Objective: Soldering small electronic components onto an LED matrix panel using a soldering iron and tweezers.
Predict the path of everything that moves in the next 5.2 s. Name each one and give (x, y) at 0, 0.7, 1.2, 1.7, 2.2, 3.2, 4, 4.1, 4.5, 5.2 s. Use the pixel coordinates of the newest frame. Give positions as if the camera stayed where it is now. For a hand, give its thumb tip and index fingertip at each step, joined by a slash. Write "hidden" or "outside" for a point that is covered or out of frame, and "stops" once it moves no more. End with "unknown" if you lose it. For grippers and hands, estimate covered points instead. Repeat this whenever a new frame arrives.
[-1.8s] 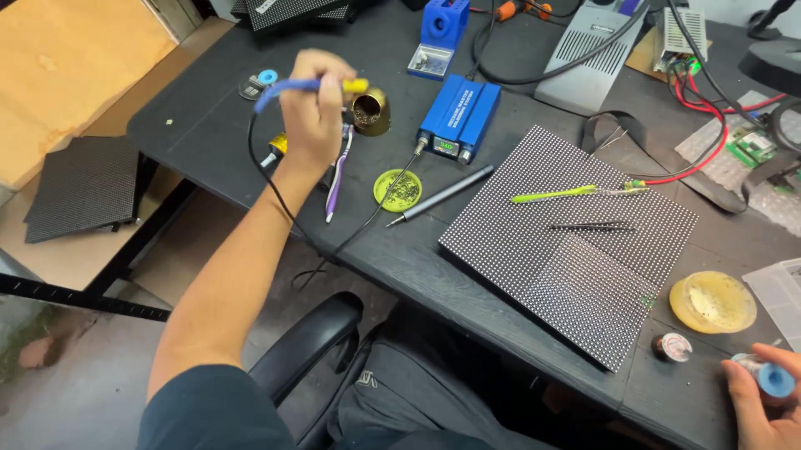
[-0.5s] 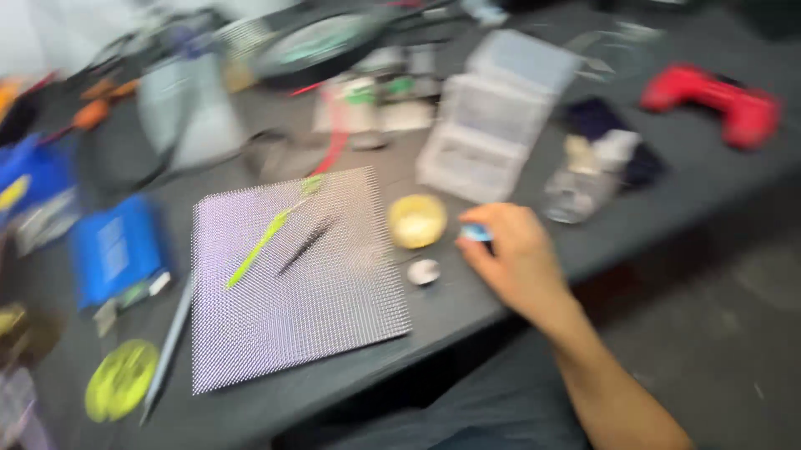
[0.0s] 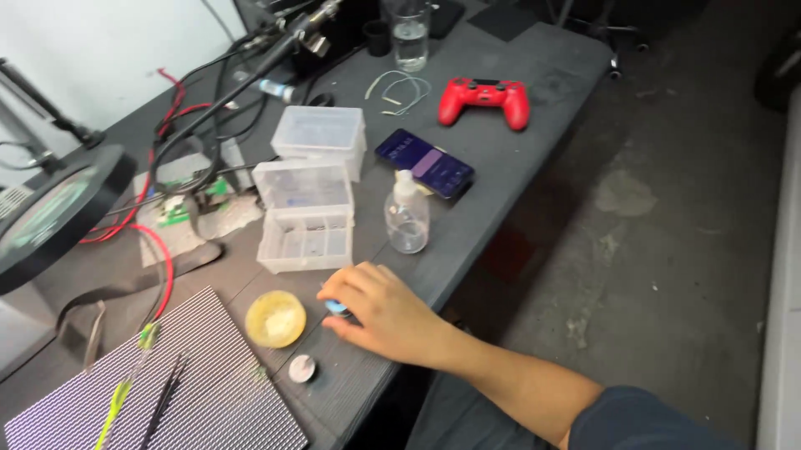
right hand: (326, 323)/(323, 301) (327, 324)/(325, 304) outside/(252, 440) outside/(244, 448) outside/(250, 441) outside/(245, 444) (268, 434)/(266, 408) (277, 427)/(275, 402) (315, 419)/(309, 381) (280, 380)/(283, 369)

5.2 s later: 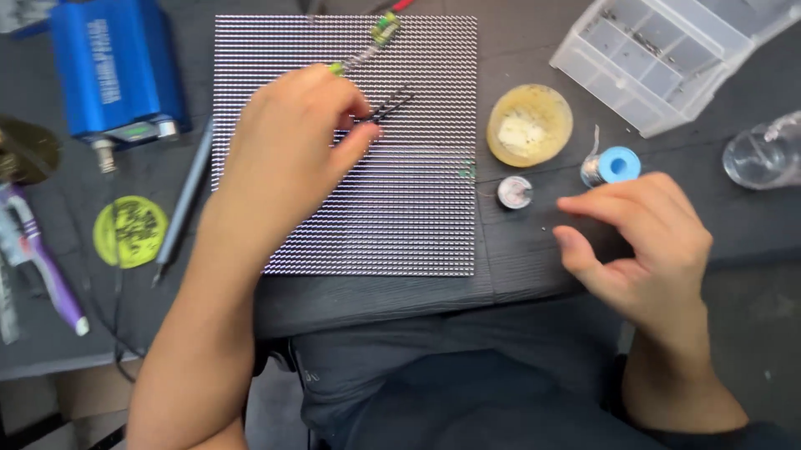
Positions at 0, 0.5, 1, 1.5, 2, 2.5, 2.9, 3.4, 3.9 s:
black tweezers: (382, 110) (445, 129) (440, 122) (418, 107) (488, 244) (483, 251) (484, 253) (482, 248) (484, 238)
tiny LED component: (544, 229) hidden hidden hidden hidden (548, 209) (549, 207) (546, 207) (542, 204)
left hand: (374, 131)/(358, 122) (454, 131)/(450, 115) (456, 131)/(451, 113) (446, 119)/(430, 90) (520, 231)/(535, 223) (520, 222)/(532, 219) (525, 222)/(542, 215) (526, 221)/(536, 215) (512, 212)/(527, 208)
right hand: (560, 223)/(568, 212) (544, 209)/(547, 206) (550, 215)/(558, 215) (540, 231)/(551, 215) (555, 224)/(607, 168) (548, 229)/(634, 160) (547, 231)/(641, 154) (544, 233)/(635, 151) (545, 229)/(622, 145)

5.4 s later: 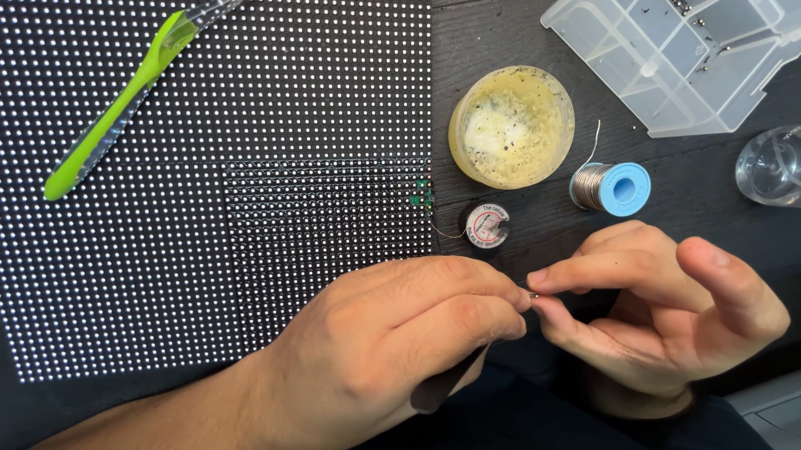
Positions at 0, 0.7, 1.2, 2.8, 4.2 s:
black tweezers: (451, 375) (448, 395) (442, 426) hidden hidden
left hand: (486, 330)/(513, 321) (492, 335)/(512, 325) (508, 343)/(526, 334) unknown
right hand: (529, 296)/(707, 251) (532, 294)/(698, 255) (531, 297)/(693, 249) (566, 353)/(572, 324) unknown

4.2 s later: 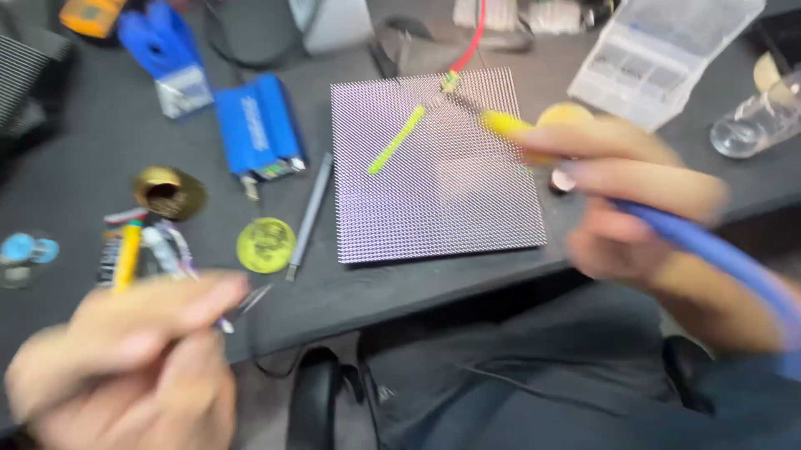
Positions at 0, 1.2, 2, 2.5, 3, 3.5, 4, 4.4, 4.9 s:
soldering iron with yellow and blue handle: (588, 175) (573, 214) (565, 204) (563, 205) (562, 209) (561, 213) (561, 213) (561, 209) (563, 201)
black tweezers: (163, 344) (508, 138) stops
left hand: (212, 316)/(155, 338) (518, 131)/(523, 121) stops
right hand: (609, 226)/(578, 172) (577, 247)/(570, 224) (570, 230)/(561, 210) (568, 231)/(557, 214) (567, 238)/(556, 217) (566, 244)/(555, 221) (566, 242)/(555, 220) (565, 236)/(555, 217) (568, 224)/(558, 210)

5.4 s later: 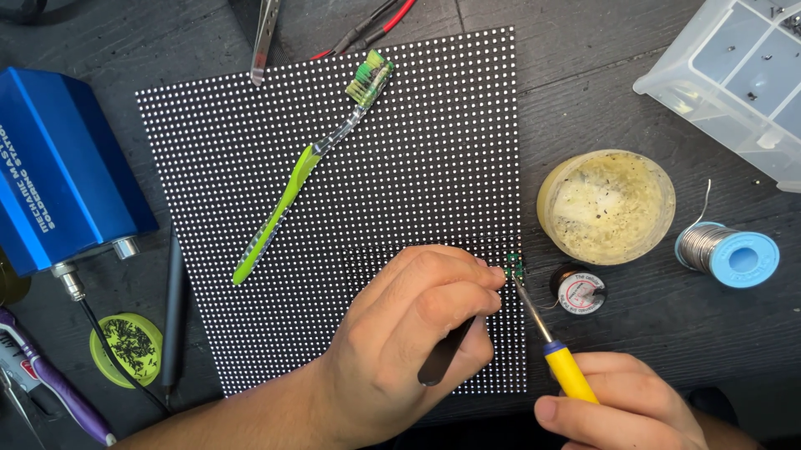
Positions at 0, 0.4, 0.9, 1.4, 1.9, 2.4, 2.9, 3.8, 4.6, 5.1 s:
soldering iron with yellow and blue handle: (568, 374) (567, 372) (563, 369) (562, 368) (563, 369) (590, 384) outside (610, 414) (579, 378) (577, 376)
black tweezers: (449, 346) (449, 347) (449, 347) (447, 346) (448, 346) (442, 346) outside (470, 350) (480, 352) (480, 354)
left hand: (486, 303)/(492, 302) (477, 301)/(489, 301) (478, 305)/(489, 304) (478, 305)/(489, 301) (478, 304)/(490, 305) (484, 313)/(488, 304) outside (501, 334)/(520, 325) (492, 318)/(510, 315) (491, 316)/(510, 315)
right hand: (567, 442)/(556, 400) (565, 441)/(550, 400) (558, 438)/(546, 397) (559, 439)/(546, 396) (559, 442)/(545, 398) (572, 443)/(575, 413) outside outside outside/(589, 448) outside/(581, 445)

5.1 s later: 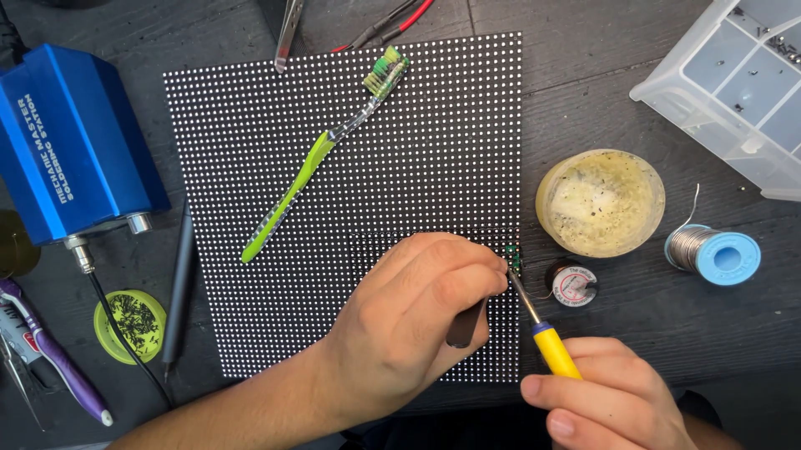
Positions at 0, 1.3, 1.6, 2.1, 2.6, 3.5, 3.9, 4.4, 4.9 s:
soldering iron with yellow and blue handle: (559, 356) outside outside outside (447, 352) (465, 327) (467, 323) stops
black tweezers: (469, 319) hidden outside outside (619, 274) (591, 269) stops
left hand: (481, 287)/(498, 282) outside outside outside (438, 442)/(443, 411) (464, 392)/(479, 352) (470, 385)/(483, 348) (475, 383)/(485, 370) (482, 385)/(483, 373)
right hand: (560, 433)/(561, 418) outside outside outside/(691, 394) (562, 274)/(519, 247) (535, 261)/(510, 243) stops

